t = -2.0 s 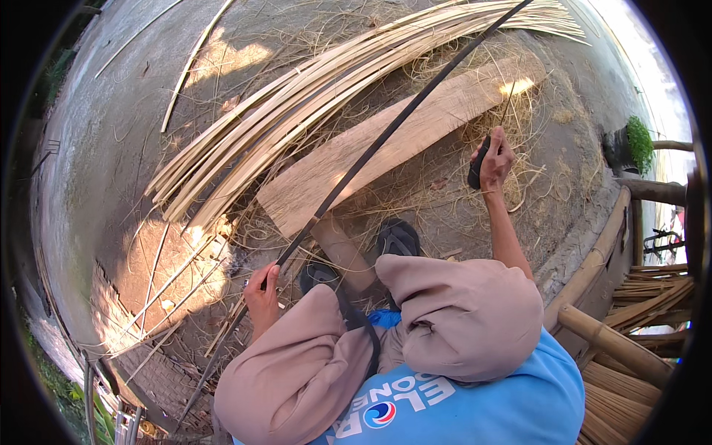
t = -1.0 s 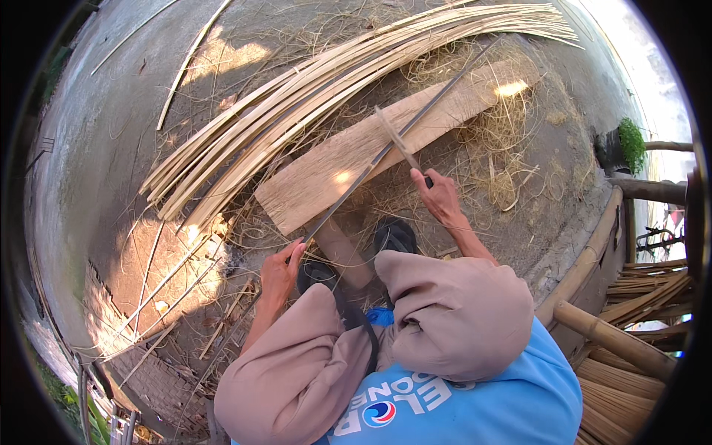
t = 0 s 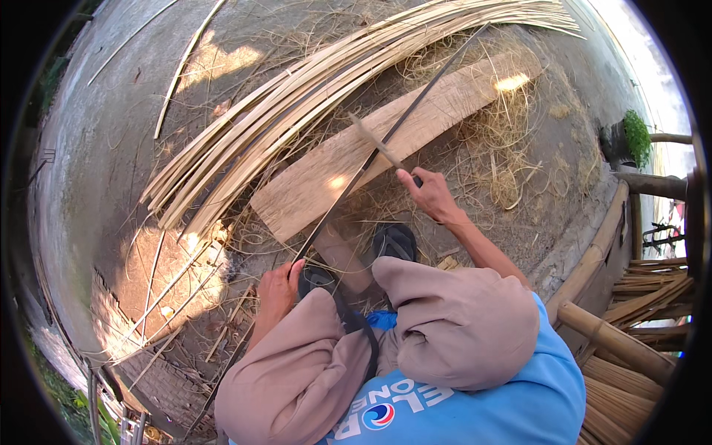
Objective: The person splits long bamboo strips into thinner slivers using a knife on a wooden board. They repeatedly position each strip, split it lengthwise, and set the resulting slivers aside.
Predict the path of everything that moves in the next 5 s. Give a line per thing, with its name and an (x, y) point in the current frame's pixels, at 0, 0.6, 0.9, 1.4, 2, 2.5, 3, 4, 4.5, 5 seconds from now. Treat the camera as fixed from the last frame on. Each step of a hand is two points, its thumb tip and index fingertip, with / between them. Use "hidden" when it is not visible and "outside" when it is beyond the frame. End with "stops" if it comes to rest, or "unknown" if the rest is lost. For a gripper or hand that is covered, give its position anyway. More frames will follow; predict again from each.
black-handled knife: (389, 156) (423, 131) (422, 134) (415, 142) (395, 178) (447, 128) (450, 137) (511, 134) (448, 132) (461, 126)
long bamboo strip with dark back: (328, 214) (321, 219) (311, 231) (305, 238) (312, 243) (328, 240) (331, 227) (328, 229) (319, 243) (309, 248)
left hand: (300, 264)/(292, 276) (275, 281)/(266, 290) (247, 322)/(240, 331) (290, 265)/(288, 270) (306, 257)/(301, 266) (329, 248)/(327, 237) (328, 235)/(326, 226) (320, 241)/(319, 236) (311, 252)/(308, 270) (297, 259)/(293, 280)
right hand: (404, 176)/(417, 187) (424, 154)/(440, 169) (426, 153)/(444, 170) (419, 151)/(431, 173) (411, 182)/(432, 191) (441, 139)/(451, 160) (430, 164)/(440, 178) (496, 132)/(492, 156) (432, 160)/(447, 174) (450, 142)/(461, 163)

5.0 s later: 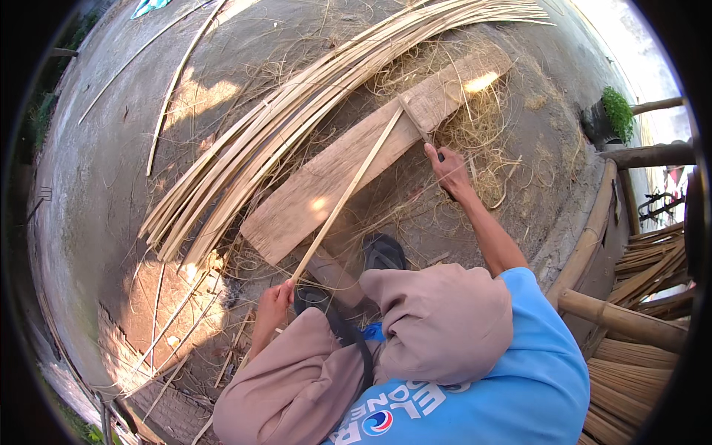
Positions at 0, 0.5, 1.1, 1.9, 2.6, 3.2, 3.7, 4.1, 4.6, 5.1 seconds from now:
black-handled knife: (423, 133) (362, 185) (425, 131) (420, 137) (378, 180) (378, 180) (378, 180) (378, 180) (378, 180) (435, 144)
long bamboo strip with dark back: (300, 269) (287, 260) (287, 275) (295, 282) (152, 373) (87, 266) (157, 327) (190, 345) (180, 336) (155, 348)
left hand: (290, 281)/(289, 301) (282, 261)/(276, 285) (279, 277)/(275, 299) (287, 292)/(289, 315) (263, 230)/(247, 263) (300, 113)/(313, 96) (225, 248)/(219, 262) (260, 292)/(267, 284) (208, 310)/(215, 302) (189, 259)/(186, 257)
right hand: (424, 151)/(438, 169) (377, 206)/(396, 206) (418, 156)/(434, 169) (419, 158)/(435, 172) (380, 116)/(373, 97) (406, 73)/(396, 70) (347, 142)/(364, 138) (284, 290)/(294, 279) (294, 267)/(286, 247) (433, 167)/(447, 158)

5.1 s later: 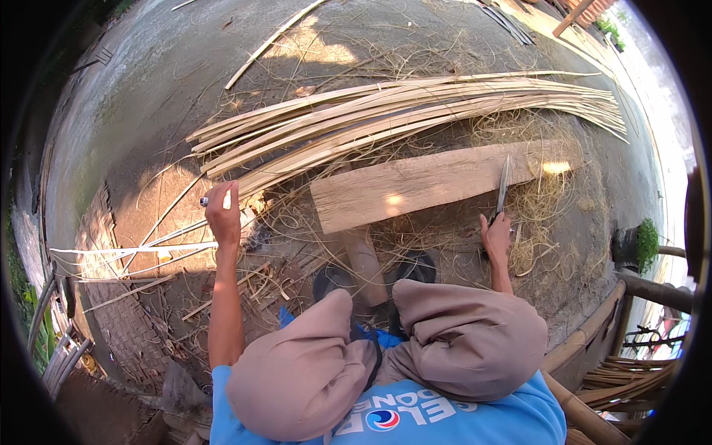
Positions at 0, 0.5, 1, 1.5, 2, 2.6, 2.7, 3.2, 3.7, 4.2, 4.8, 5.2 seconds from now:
black-handled knife: (502, 198) (496, 195) (497, 194) (499, 194) (500, 192) (528, 268) (527, 273) (498, 176) (424, 227) (431, 219) (522, 196) (501, 182)
long bamboo strip with dark back: hidden hidden hidden (422, 123) (436, 119) (478, 152) (478, 152) (452, 174) (461, 167) (468, 156) (441, 176) (434, 184)
clump of bamboo shavings: (534, 206) (534, 206) (534, 206) (534, 206) (534, 206) (555, 259) (556, 260) (558, 243) stops
left hand: (230, 189)/(227, 186) (292, 179)/(283, 176) (287, 197)/(284, 182) (283, 179)/(278, 176) (276, 161)/(266, 160) (328, 217)/(324, 229) (333, 223)/(329, 233) (323, 255)/(314, 256) (331, 238)/(319, 260) (337, 227)/(321, 249) (275, 272)/(263, 290) (267, 277)/(253, 289)
right hand: (483, 216)/(497, 214) (481, 215)/(493, 209) (483, 215)/(495, 208) (482, 216)/(494, 209) (474, 218)/(492, 207) (538, 257)/(535, 258) (540, 261)/(536, 262) (482, 195)/(492, 201) (422, 243)/(436, 246) (413, 243)/(428, 247) (509, 197)/(508, 214) (483, 199)/(485, 218)

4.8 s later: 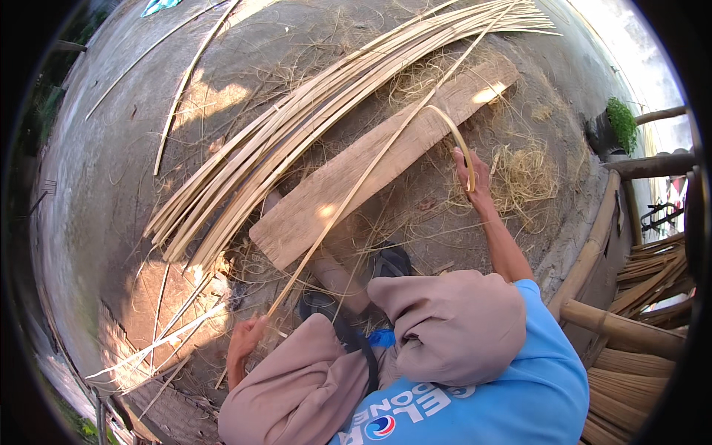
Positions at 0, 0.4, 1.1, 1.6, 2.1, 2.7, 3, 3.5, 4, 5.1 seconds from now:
black-handled knife: (459, 145) (426, 142) (452, 128) (375, 195) (435, 129) (514, 86) (473, 99) (362, 203) (358, 234) (351, 225)
long bamboo strip with dark back: (378, 158) (376, 168) (369, 179) (378, 160) (378, 160) (367, 164) (397, 131) (388, 150) (389, 146) (394, 144)
left hand: (264, 314)/(261, 333) (259, 321)/(252, 336) (238, 353)/(235, 367) (287, 298)/(285, 309) (272, 315)/(270, 324) (257, 330)/(256, 346) (316, 252)/(316, 270) (304, 277)/(305, 294) (310, 264)/(311, 284) (302, 262)/(297, 278)
right hand: (453, 148)/(463, 164) (428, 162)/(439, 178) (453, 145)/(466, 161) (393, 212)/(412, 213) (437, 149)/(454, 164) (518, 103)/(527, 118) (479, 125)/(490, 138) (376, 222)/(395, 225) (382, 238)/(400, 234) (373, 240)/(390, 234)

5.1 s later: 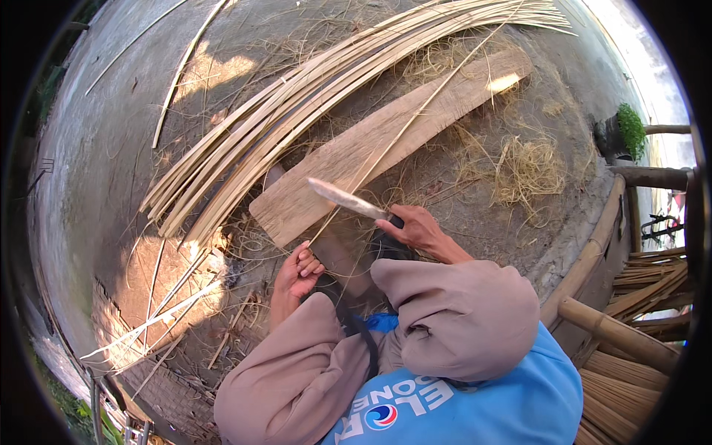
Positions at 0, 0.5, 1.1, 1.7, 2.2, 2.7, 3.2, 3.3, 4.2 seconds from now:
black-handled knife: (358, 205) (364, 206) (386, 187) (454, 118) (459, 130) (376, 198) (398, 162) (365, 200) (344, 184)
long bamboo strip with dark back: (407, 126) (409, 131) (411, 134) (398, 139) (402, 146) (406, 129) (399, 120) (402, 121) (402, 107)
left hand: (304, 241)/(298, 257) (300, 243)/(300, 260) (311, 249)/(315, 267) (280, 270)/(281, 289) (290, 275)/(293, 290) (305, 258)/(304, 266) (292, 241)/(288, 251) (251, 224)/(254, 226) (403, 116)/(390, 123)
right hand: (380, 222)/(397, 218) (391, 216)/(409, 218) (403, 208)/(419, 207) (459, 140)/(469, 155) (461, 140)/(464, 166) (401, 199)/(421, 203) (405, 192)/(424, 194) (380, 226)/(399, 218) (372, 225)/(375, 238)

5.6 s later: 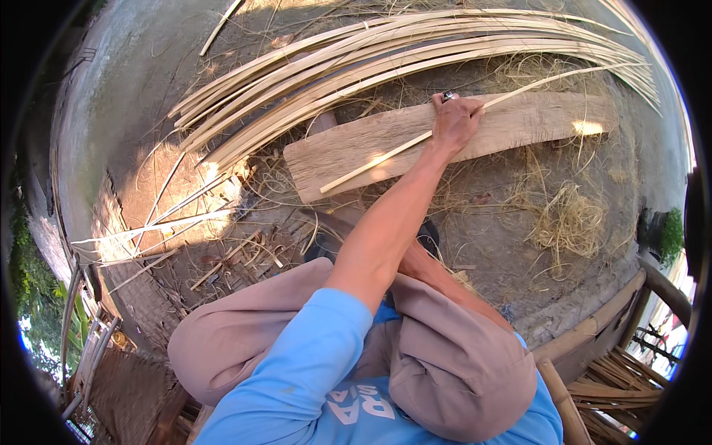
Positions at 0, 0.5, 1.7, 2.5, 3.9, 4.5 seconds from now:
black-handled knife: (334, 226) (412, 152) (415, 166) (356, 201) (343, 238) (455, 167)
long bamboo strip with dark back: (473, 109) (469, 109) (469, 118) (474, 120) (466, 122) (493, 123)
left hand: (484, 112)/(484, 114) (484, 109)/(483, 106) (487, 119)/(481, 122) (490, 115)/(482, 120) (469, 123)/(476, 112) (435, 105)/(428, 98)
right hand: (380, 229)/(381, 214) (403, 218)/(405, 209) (410, 217)/(415, 209) (375, 245)/(378, 223) (389, 250)/(390, 234) (453, 185)/(450, 197)

